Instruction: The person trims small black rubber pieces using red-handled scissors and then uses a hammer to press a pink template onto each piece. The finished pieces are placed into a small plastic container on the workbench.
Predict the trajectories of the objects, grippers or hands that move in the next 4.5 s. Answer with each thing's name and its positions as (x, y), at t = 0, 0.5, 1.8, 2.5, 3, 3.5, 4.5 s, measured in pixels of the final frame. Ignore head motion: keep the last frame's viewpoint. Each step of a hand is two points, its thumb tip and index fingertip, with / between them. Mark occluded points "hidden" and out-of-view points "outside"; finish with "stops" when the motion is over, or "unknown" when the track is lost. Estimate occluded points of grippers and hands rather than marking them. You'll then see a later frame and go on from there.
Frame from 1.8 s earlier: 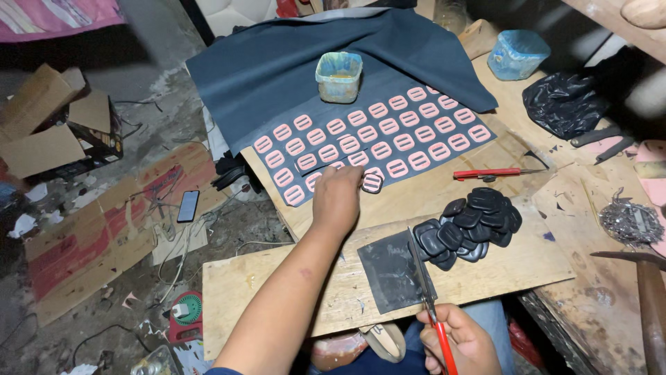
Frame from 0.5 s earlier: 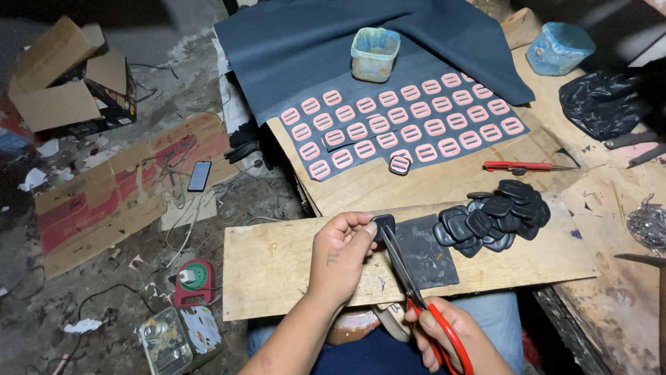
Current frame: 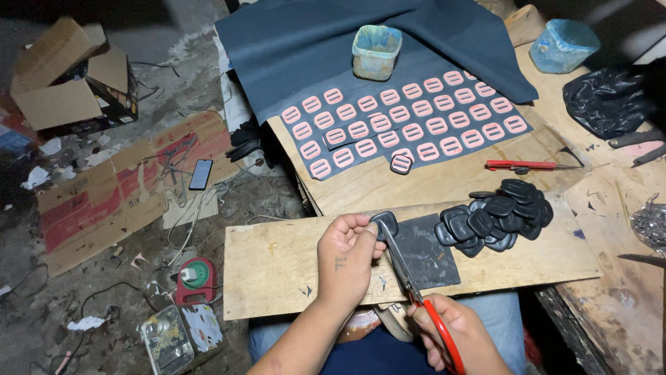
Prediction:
small black piece with pink buckle insert: (384, 225) (377, 226) (375, 229) (374, 240) (372, 231) (378, 239) (379, 245)
left hand: (373, 227)/(372, 222) (366, 224)/(370, 217) (369, 234)/(371, 219) (361, 226)/(371, 240) (362, 228)/(362, 239) (364, 234)/(370, 240) (365, 244)/(367, 242)

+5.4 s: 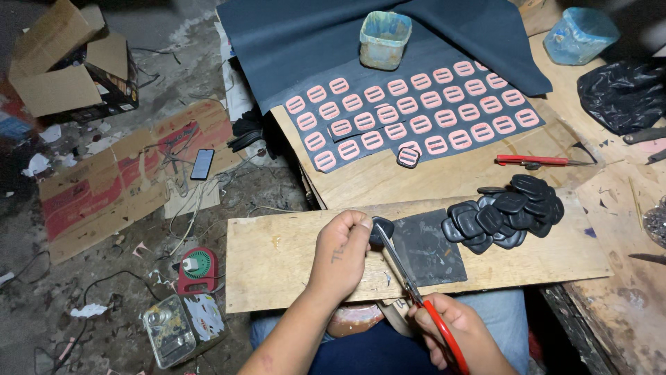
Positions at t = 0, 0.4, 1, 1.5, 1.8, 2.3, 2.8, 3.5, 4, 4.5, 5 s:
red-handled scissors: (416, 296) (419, 297) (416, 298) (416, 298) (416, 298) (451, 293) (448, 290) (418, 296) stops
small black piece with pink buckle insert: (381, 231) (373, 222) (378, 229) (377, 236) (376, 237) (431, 224) (448, 192) stops
small black piece with pink buckle insert: (408, 156) (408, 156) (408, 156) (408, 156) (408, 156) (408, 156) (408, 155) (390, 221) stops
left hand: (368, 221)/(374, 232) (366, 227)/(362, 210) (364, 222)/(370, 227) (366, 223)/(375, 235) (366, 225)/(373, 234) (425, 215)/(425, 213) (414, 166)/(409, 153) (381, 215)/(379, 210) (376, 217)/(374, 211) (378, 224)/(375, 216) (378, 228)/(375, 221)
right hand: (419, 312)/(418, 323) (423, 315)/(412, 317) (424, 314)/(408, 319) (419, 315)/(419, 324) (421, 317)/(423, 325) (444, 313)/(435, 303) (440, 314)/(433, 305) (422, 312)/(407, 314) (425, 312)/(411, 317) (423, 310)/(411, 315) (419, 313)/(409, 321)

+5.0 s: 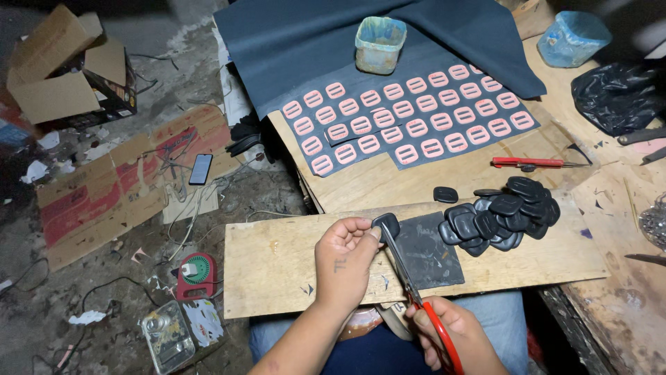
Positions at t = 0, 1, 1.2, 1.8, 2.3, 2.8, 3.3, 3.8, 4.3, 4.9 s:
small black piece with pink buckle insert: (386, 227) (372, 232) (371, 233) (369, 237) (364, 228) (365, 228) (362, 236) (368, 238) (370, 235) (362, 234)
left hand: (375, 232)/(372, 225) (364, 230)/(362, 223) (360, 230)/(359, 224) (359, 231)/(362, 226) (361, 233)/(364, 219) (361, 235)/(361, 218) (351, 223)/(361, 230) (357, 229)/(366, 237) stops
right hand: (417, 312)/(409, 320) (416, 315)/(405, 319) (415, 314)/(404, 319) (412, 317)/(414, 326) (415, 313)/(406, 319) (412, 318)/(404, 321) (413, 319)/(400, 323) (409, 319)/(409, 324) (411, 317)/(413, 325) (406, 327)/(406, 317)

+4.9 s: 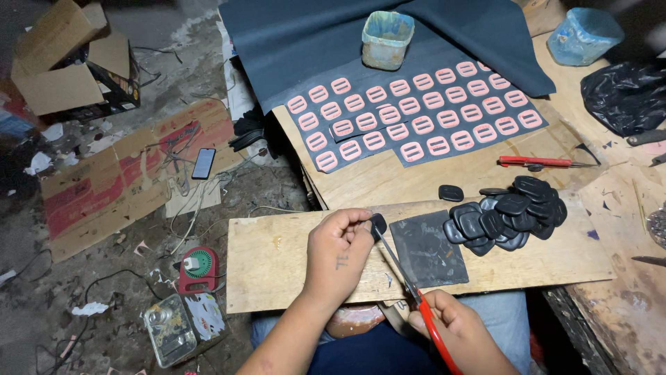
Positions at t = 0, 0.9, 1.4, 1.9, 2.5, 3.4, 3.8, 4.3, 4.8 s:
left hand: (371, 226)/(372, 217) (369, 233)/(369, 221) (370, 230)/(364, 224) (368, 224)/(366, 217) (369, 229)/(373, 223) (372, 235)/(370, 218) (365, 222)/(368, 224) (359, 221)/(369, 230) (362, 223)/(372, 236)
right hand: (414, 322)/(414, 313) (412, 322)/(424, 310) (421, 317)/(412, 317) (427, 312)/(413, 317) (417, 314)/(419, 324) (423, 315)/(411, 320) (423, 312)/(411, 318) (418, 316)/(412, 320) (418, 320)/(421, 329)

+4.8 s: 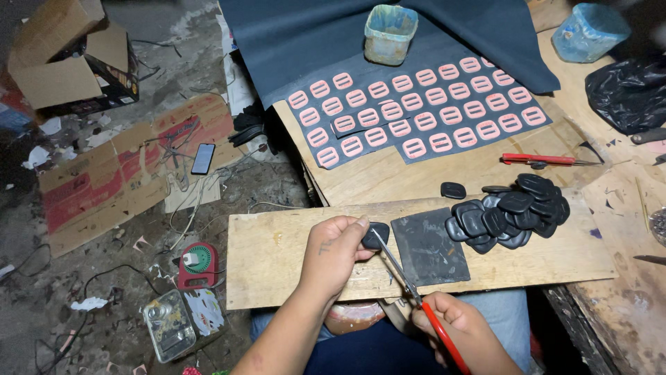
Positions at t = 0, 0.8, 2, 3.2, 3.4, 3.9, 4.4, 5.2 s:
red-handled scissors: (415, 297) (451, 286) (583, 223) (602, 226) stops
small black piece with pink buckle insert: (376, 235) (363, 232) (397, 222) (386, 221) (386, 223) (384, 220) (390, 219) (403, 218)
left hand: (365, 220)/(375, 234) (359, 229)/(363, 216) (393, 220)/(396, 207) (386, 232)/(385, 222) (387, 234)/(386, 220) (386, 228)/(384, 209) (391, 224)/(388, 206) (400, 232)/(408, 229)
right hand: (419, 317)/(423, 326) (439, 311)/(452, 303) (568, 243)/(602, 247) (395, 226)/(394, 213) (394, 229)/(394, 215) (400, 226)/(394, 217) (404, 226)/(402, 229) (419, 219)/(414, 213)

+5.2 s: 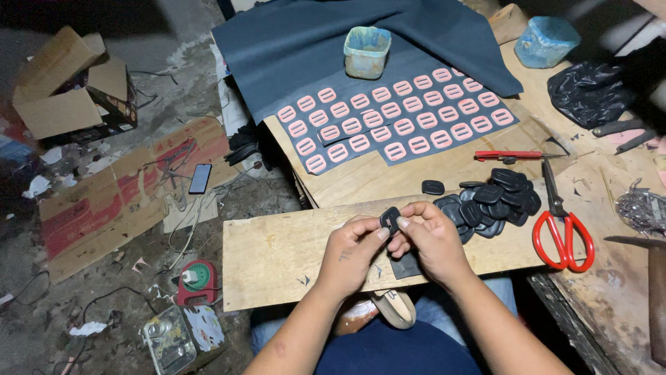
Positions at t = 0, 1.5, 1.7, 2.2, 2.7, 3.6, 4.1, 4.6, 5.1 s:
small black piece with pink buckle insert: (390, 220) (378, 226) (373, 226) (405, 243) (406, 246) (400, 246) (397, 244) (399, 245) (392, 247)
wooden-handled hammer: (658, 289) (658, 289) (658, 289) (658, 289) outside (443, 273) (431, 272) (453, 269) (474, 303)
left hand: (388, 232)/(395, 229) (379, 232)/(376, 218) (375, 233)/(373, 219) (399, 254)/(402, 246) (407, 259)/(406, 244) (405, 260)/(391, 220) (406, 264)/(392, 219) (408, 260)/(397, 230) (391, 249)/(388, 233)
right hand: (406, 220)/(402, 215) (392, 233)/(389, 232) (386, 231)/(384, 230) (641, 256)/outside (663, 276)/outside (446, 292)/(451, 268) (434, 299)/(435, 264) (458, 293)/(456, 262) (446, 300)/(454, 283)

